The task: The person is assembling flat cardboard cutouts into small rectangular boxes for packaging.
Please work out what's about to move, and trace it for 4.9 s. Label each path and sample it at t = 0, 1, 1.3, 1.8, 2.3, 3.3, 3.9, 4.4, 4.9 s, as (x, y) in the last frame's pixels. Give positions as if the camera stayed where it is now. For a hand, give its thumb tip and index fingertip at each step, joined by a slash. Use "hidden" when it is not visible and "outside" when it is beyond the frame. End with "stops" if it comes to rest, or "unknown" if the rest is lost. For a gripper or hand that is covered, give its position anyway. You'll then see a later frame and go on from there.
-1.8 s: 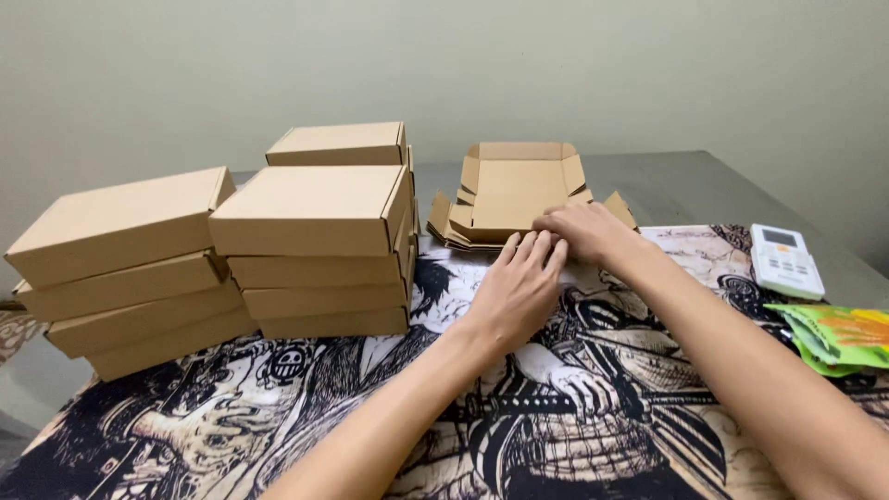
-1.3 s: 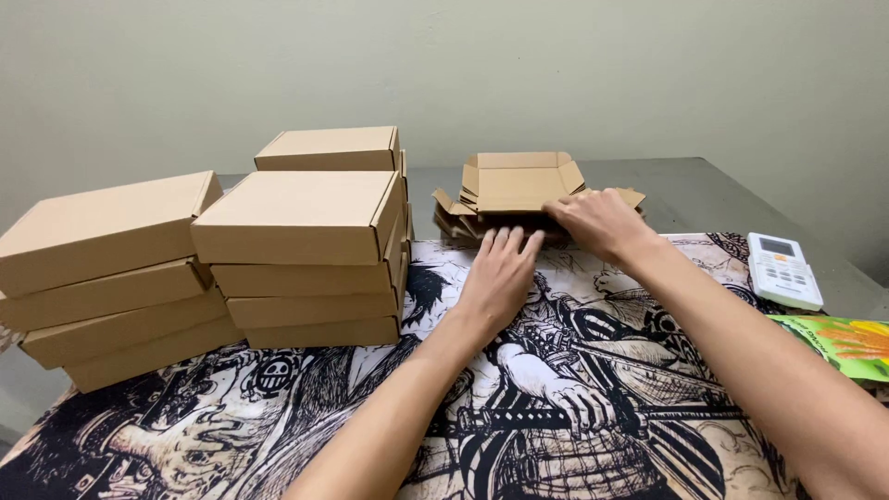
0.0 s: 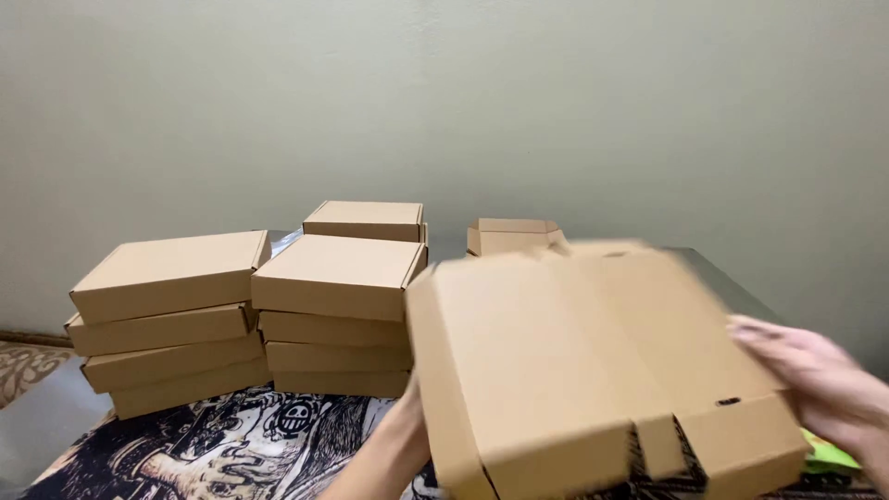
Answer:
brown cardboard box cutout: (590, 364) (566, 426) (566, 419) (577, 430) (573, 411) (567, 405) (563, 403) stops
left hand: (435, 330)/(475, 334) outside outside/(607, 431) (616, 471)/(579, 406) (571, 394)/(553, 358) (539, 353)/(525, 327) (536, 353)/(522, 326) stops
right hand: (740, 339)/(724, 321) (576, 333)/(574, 332) (572, 325)/(577, 324) (548, 346)/(547, 326) (564, 350)/(578, 331) (577, 351)/(585, 332) (572, 348)/(583, 329) (567, 351)/(579, 331) (575, 350)/(584, 330)

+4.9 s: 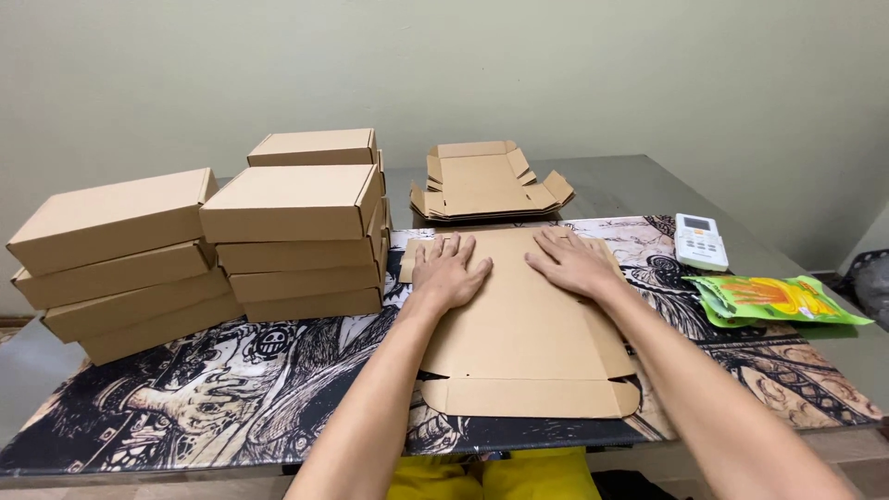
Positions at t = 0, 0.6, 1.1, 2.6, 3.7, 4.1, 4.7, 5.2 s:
left hand: (488, 258)/(473, 238) (483, 258)/(468, 238) (479, 258)/(465, 238) (461, 257)/(463, 239) (470, 262)/(463, 248) (479, 276)/(472, 264) (497, 310)/(480, 271) (500, 310)/(487, 287)
right hand: (526, 253)/(536, 235) (524, 249)/(535, 234) (502, 256)/(507, 238) (472, 264)/(467, 248) (486, 265)/(494, 253) (488, 283)/(505, 257) (529, 288)/(568, 258) (513, 317)/(530, 280)

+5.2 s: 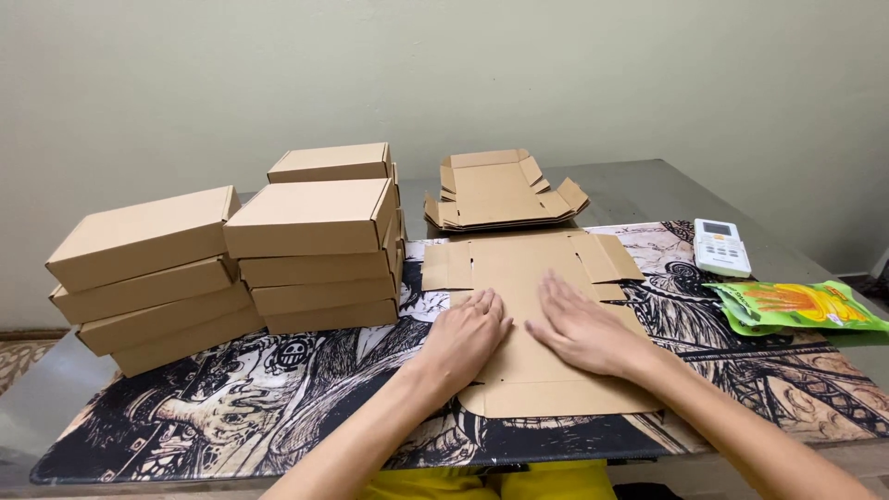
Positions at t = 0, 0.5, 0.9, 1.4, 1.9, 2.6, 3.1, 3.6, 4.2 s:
brown cardboard box cutout: (539, 304) (537, 303) (537, 305) (533, 304) (526, 305) (526, 305) (532, 326) (558, 342) (537, 133)
left hand: (512, 320)/(499, 297) (528, 352)/(500, 299) (515, 359)/(529, 326) (514, 390)/(522, 343) (501, 399)/(514, 350) (517, 422)/(517, 350) (507, 433)/(514, 383) (489, 409)/(502, 374) (416, 36)/(434, 70)
right hand: (526, 326)/(542, 290) (536, 350)/(554, 301) (531, 356)/(561, 302) (563, 360)/(594, 311) (621, 394)/(604, 340) (603, 403)/(589, 353) (581, 424)/(565, 403) unknown

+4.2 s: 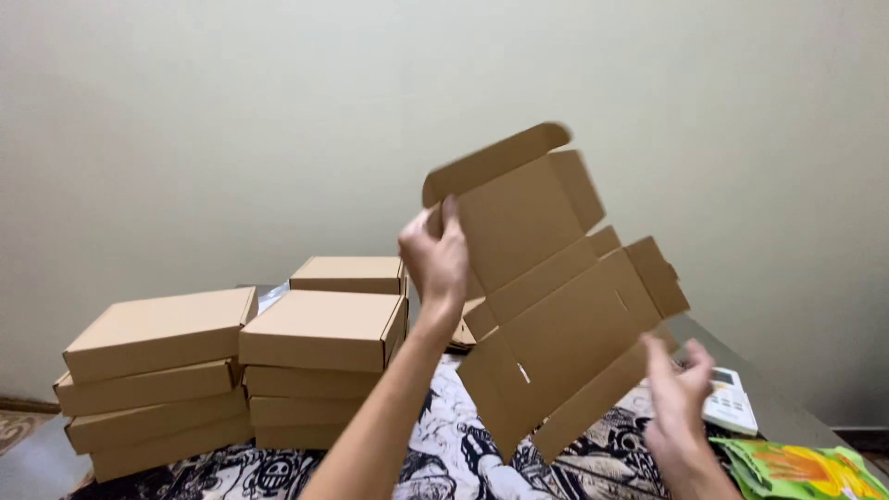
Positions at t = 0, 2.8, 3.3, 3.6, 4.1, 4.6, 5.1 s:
brown cardboard box cutout: (546, 285) (512, 335) (514, 310) (513, 299) (508, 310) (497, 311) (499, 319)
left hand: (449, 199)/(461, 225) (489, 351)/(480, 345) (496, 338)/(484, 337) (503, 336)/(492, 333) (513, 350)/(496, 343) (499, 365)/(469, 355) (493, 362)/(468, 349)

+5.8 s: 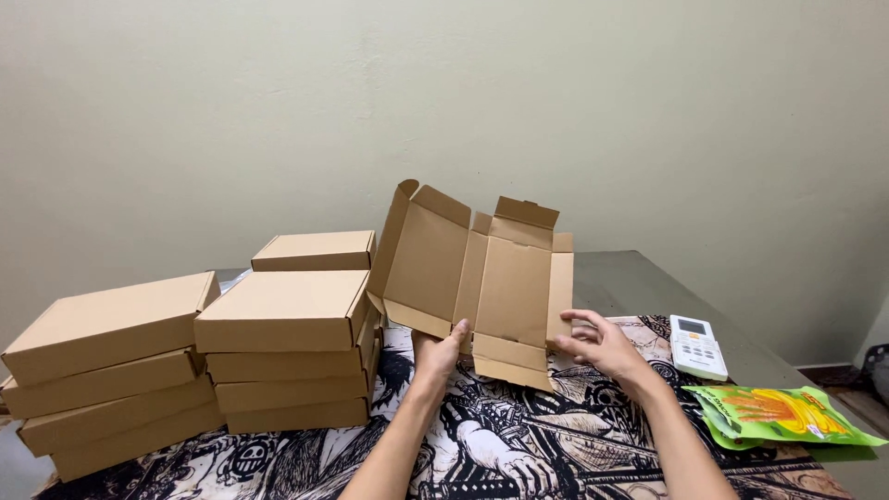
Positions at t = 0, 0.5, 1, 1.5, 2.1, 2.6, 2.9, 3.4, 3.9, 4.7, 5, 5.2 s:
brown cardboard box cutout: (476, 283) (502, 302) (505, 302) (513, 308) (515, 305) (511, 301) (535, 273) (547, 257) (533, 262) (504, 256) (502, 258) (497, 254)
left hand: (468, 341)/(447, 330) (480, 338)/(461, 324) (476, 333)/(465, 317) (475, 333)/(470, 321) (466, 321)/(469, 310) (445, 298)/(464, 302) (463, 295)/(490, 303) (494, 308)/(501, 295) (497, 320)/(487, 295) (471, 295)/(451, 285) (463, 308)/(471, 294) (458, 307)/(437, 272)
right hand: (557, 342)/(564, 311) (582, 324)/(606, 297) (592, 328)/(608, 299) (625, 312)/(639, 316) (651, 286)/(633, 306) (599, 309)/(613, 301) (620, 300)/(634, 300) (628, 296)/(643, 301) (612, 293)/(631, 291) (582, 290)/(581, 282) (574, 295)/(579, 281) (564, 302)/(568, 282)

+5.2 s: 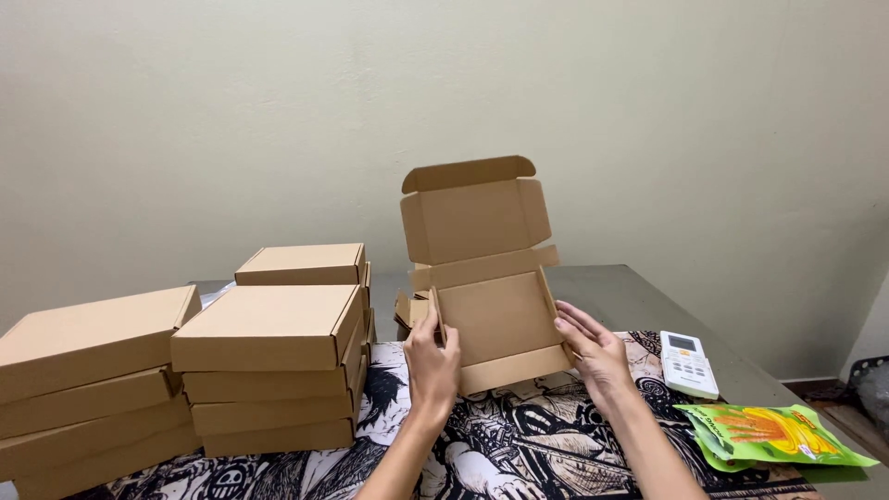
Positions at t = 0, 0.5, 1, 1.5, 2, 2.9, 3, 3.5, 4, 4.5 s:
brown cardboard box cutout: (488, 274) (482, 269) (502, 275) (499, 324) (524, 352) (525, 362) (527, 363) (529, 370) (519, 363) (512, 353)
left hand: (448, 329)/(426, 291) (441, 309)/(420, 288) (428, 310)/(427, 296) (445, 316)/(446, 318) (446, 315)/(476, 320) (482, 340)/(481, 326) (486, 341)/(483, 325) (489, 346)/(487, 328) (490, 344)/(471, 321) (478, 330)/(463, 302)
right hand: (556, 324)/(560, 303) (547, 328)/(551, 309) (595, 316)/(599, 311) (592, 324)/(593, 316) (597, 319)/(594, 311) (581, 338)/(585, 318) (574, 338)/(579, 321) (555, 352)/(563, 330) (544, 351)/(568, 313) (540, 331)/(563, 295)

